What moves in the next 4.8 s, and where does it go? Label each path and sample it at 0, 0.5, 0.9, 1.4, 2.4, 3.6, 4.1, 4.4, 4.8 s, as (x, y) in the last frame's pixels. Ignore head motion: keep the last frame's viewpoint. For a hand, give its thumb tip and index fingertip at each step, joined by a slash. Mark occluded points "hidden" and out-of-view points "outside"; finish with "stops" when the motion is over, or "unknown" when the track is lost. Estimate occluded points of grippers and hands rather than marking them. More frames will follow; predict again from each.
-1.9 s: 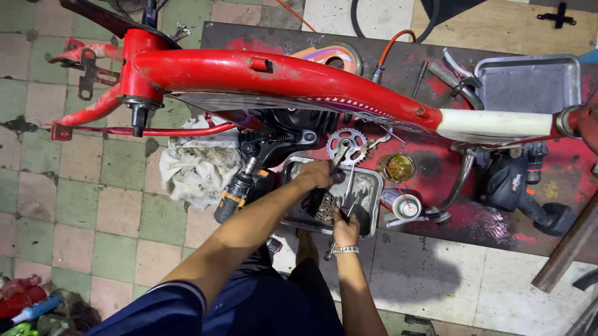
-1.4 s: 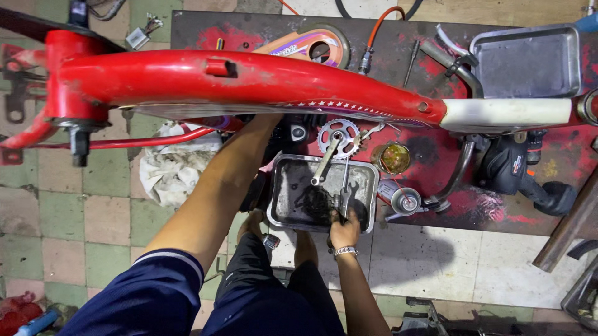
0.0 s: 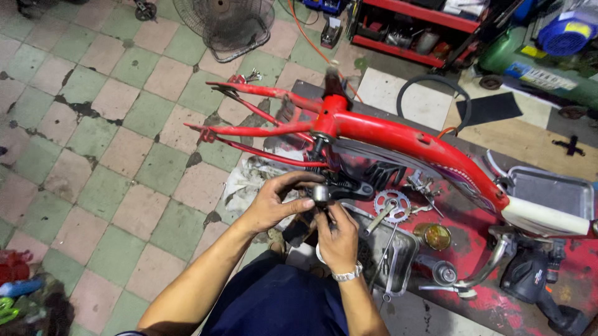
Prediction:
silver metal sleeve: (320, 193) (308, 156) (303, 153) (303, 154) (311, 155) (310, 149) stops
flat black metal tool: hidden hidden hidden hidden hidden (340, 234) (344, 229) (324, 238) (294, 179)
small dark bolt: hidden hidden hidden hidden hidden (349, 284) (364, 293) (365, 259) (323, 184)
left hand: (311, 206)/(318, 182) (292, 179)/(294, 160) (294, 164)/(288, 129) (296, 167)/(292, 121) (300, 164)/(292, 119) (336, 247)/(334, 235) (346, 232)/(340, 221) (337, 247)/(333, 241) (302, 185)/(295, 164)
right hand: (317, 212)/(317, 203) (304, 179)/(309, 173) (306, 176)/(312, 168) (310, 173)/(318, 166) (302, 171)/(301, 164) (343, 276)/(351, 278) (358, 286)/(366, 284) (356, 254)/(355, 250) (320, 189)/(331, 170)

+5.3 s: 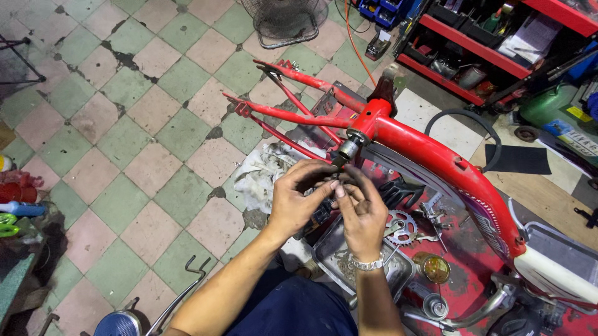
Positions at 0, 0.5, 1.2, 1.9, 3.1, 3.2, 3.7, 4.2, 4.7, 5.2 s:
orange and black impact wrench: (318, 218) (318, 218) hidden hidden (315, 214) (308, 222) (335, 243) (316, 241) (302, 217) (304, 218)
flat black metal tool: (322, 183) (329, 173) (333, 174) (333, 172) (336, 159) (335, 160) (329, 158) (329, 156) stops
small dark bolt: (338, 182) (352, 175) (352, 172) (351, 172) hidden hidden hidden hidden hidden hidden
left hand: (333, 185)/(332, 169) (337, 175)/(333, 160) (347, 166)/(339, 158) (346, 168)/(340, 159) (332, 157)/(334, 136) (334, 158)/(343, 135) (339, 165)/(349, 153) (335, 163)/(347, 155) (332, 165)/(345, 148) (334, 161)/(343, 150)
right hand: (341, 192)/(349, 171) (355, 184)/(365, 168) (343, 183)/(345, 166) (342, 183)/(344, 167) (297, 236)/(323, 220) (294, 223)/(300, 217) (313, 237)/(330, 243) (308, 232)/(336, 232) (297, 212)/(325, 210) (294, 209)/(322, 209)

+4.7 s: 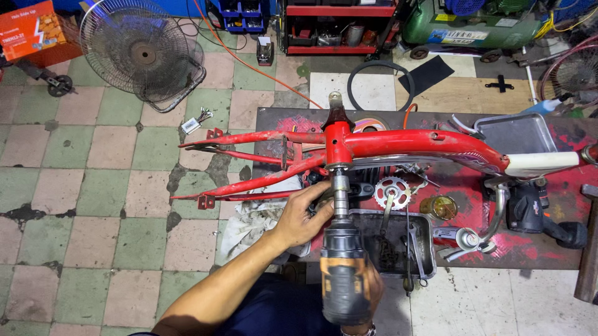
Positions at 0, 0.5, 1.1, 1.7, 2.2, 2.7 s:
orange and black impact wrench: (343, 271) (348, 273) (342, 274) (341, 271) (351, 269) (342, 285)
left hand: (334, 206)/(333, 182) (335, 202)/(333, 185) (334, 204)/(332, 194) (329, 199)/(322, 192) (325, 201)/(320, 186) (336, 208)/(334, 192)
right hand: (330, 264)/(351, 245) (327, 264)/(349, 247) (325, 264)/(346, 248) (343, 259)/(355, 250) (340, 263)/(365, 243) (332, 287)/(340, 277)

